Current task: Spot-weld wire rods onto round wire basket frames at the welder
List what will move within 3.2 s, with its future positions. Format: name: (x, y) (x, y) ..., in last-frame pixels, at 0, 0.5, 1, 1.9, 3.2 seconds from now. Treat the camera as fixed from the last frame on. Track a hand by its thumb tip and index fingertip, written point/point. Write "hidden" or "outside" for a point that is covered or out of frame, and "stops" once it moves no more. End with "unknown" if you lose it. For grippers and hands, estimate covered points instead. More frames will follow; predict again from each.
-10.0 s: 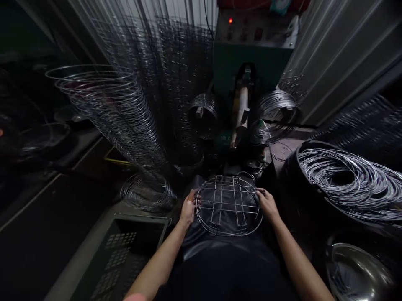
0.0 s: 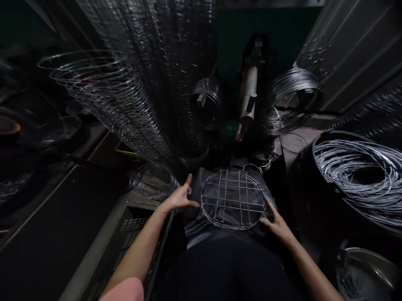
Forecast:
wire ring with crossbars: hidden (198, 161) (233, 195) (232, 196) (232, 199)
left hand: (197, 201)/(191, 175) (164, 156)/(170, 146) (208, 173)/(208, 165) (206, 183)/(207, 176) (209, 214)/(204, 179)
right hand: (260, 215)/(263, 195) (275, 174)/(272, 162) (269, 187)/(266, 176) (264, 188)/(259, 180) (256, 214)/(264, 191)

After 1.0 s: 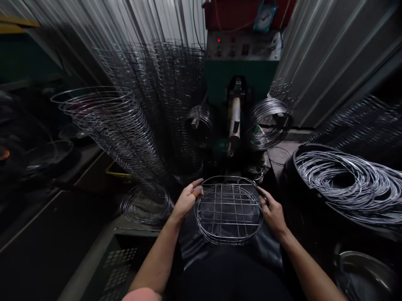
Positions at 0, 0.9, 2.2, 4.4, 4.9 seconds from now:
left hand: (203, 187)/(203, 180) (201, 198)/(203, 191) (207, 231)/(200, 195) unknown
right hand: (259, 196)/(256, 186) (256, 199)/(251, 192) (252, 225)/(257, 201) unknown

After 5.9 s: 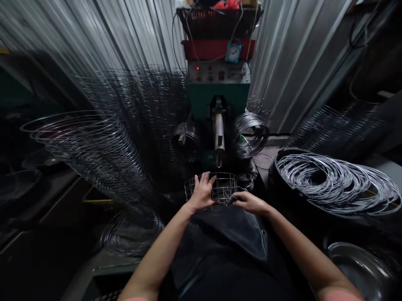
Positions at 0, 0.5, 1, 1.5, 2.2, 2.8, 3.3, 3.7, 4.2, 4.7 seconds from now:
round wire basket frame: (214, 190) (215, 190) (215, 187) (214, 185) (214, 176) (213, 173) (214, 174) (212, 173) (215, 189) (219, 192)
bunch of short wire rods: (232, 199) (224, 192) (221, 189) (222, 181) (230, 171) (238, 174) (253, 200) (254, 218) (236, 203) (224, 196)
left hand: (217, 201)/(215, 177) (215, 197)/(213, 174) (215, 194)/(211, 171) (216, 186)/(213, 167) (215, 178)/(210, 159) (215, 173)/(210, 156) (216, 173)/(208, 157) (203, 187)/(192, 168) (206, 200)/(201, 178) (212, 200)/(210, 177)
right hand: (233, 203)/(228, 204) (224, 197)/(219, 190) (221, 190)/(219, 191) (221, 182)/(219, 183) (227, 171)/(226, 171) (236, 171)/(236, 171) (250, 201)/(249, 200) (251, 219)/(250, 217) (237, 208)/(232, 208) (222, 196)/(218, 194)

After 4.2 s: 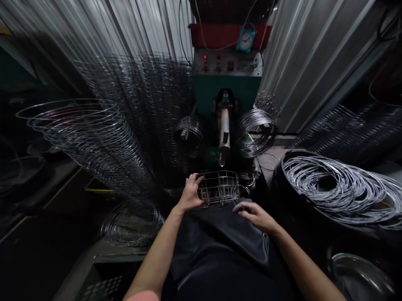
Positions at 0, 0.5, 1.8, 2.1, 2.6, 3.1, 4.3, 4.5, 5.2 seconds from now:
round wire basket frame: (217, 189) (221, 193) (221, 174) (221, 172) (219, 169) (215, 170) (220, 184) stops
bunch of short wire rods: (239, 207) (226, 198) (226, 173) (241, 181) (254, 209) (253, 218) (226, 188) (224, 184) (226, 183)
left hand: (207, 200)/(203, 177) (213, 201)/(212, 177) (217, 179)/(214, 161) (217, 177)/(213, 158) (214, 173)/(209, 152) (205, 179)/(193, 163) (214, 192)/(212, 170) (215, 188)/(212, 167) (214, 185)/(213, 165)
right hand: (239, 212)/(234, 212) (224, 198)/(220, 195) (225, 177)/(221, 175) (237, 179)/(235, 177) (251, 202)/(251, 200) (250, 214)/(250, 211) (224, 191)/(220, 188) (225, 187)/(221, 184) (226, 185)/(222, 182)

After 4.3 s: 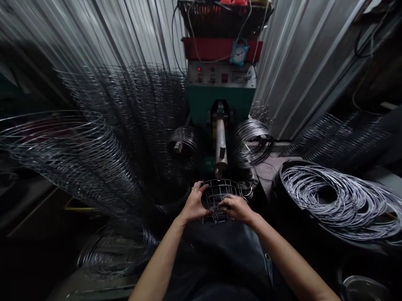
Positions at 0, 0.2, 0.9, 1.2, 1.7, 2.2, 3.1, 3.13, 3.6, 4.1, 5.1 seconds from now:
round wire basket frame: (217, 201) (218, 198) (218, 199) (216, 192) (216, 182) (215, 181) (210, 211) (211, 211) (213, 209) stops
bunch of short wire rods: (224, 206) (221, 201) (224, 199) (222, 188) (249, 227) (262, 223) (225, 217) (223, 215) (222, 210) (222, 210) (236, 216)
left hand: (211, 210)/(208, 185) (212, 205)/(208, 182) (211, 202)/(209, 179) (211, 195)/(207, 175) (211, 187)/(204, 168) (206, 195)/(193, 176) (206, 222)/(202, 194) (206, 223)/(203, 194) (209, 217)/(207, 189) (209, 216)/(208, 188) (212, 220)/(212, 192)
right hand: (222, 208)/(218, 206) (223, 203)/(218, 201) (223, 201)/(219, 198) (220, 190)/(217, 188) (248, 223)/(246, 220) (262, 220)/(260, 218) (223, 224)/(217, 223) (222, 222)/(216, 221) (223, 217)/(214, 206) (223, 214)/(214, 206) (242, 222)/(233, 216)

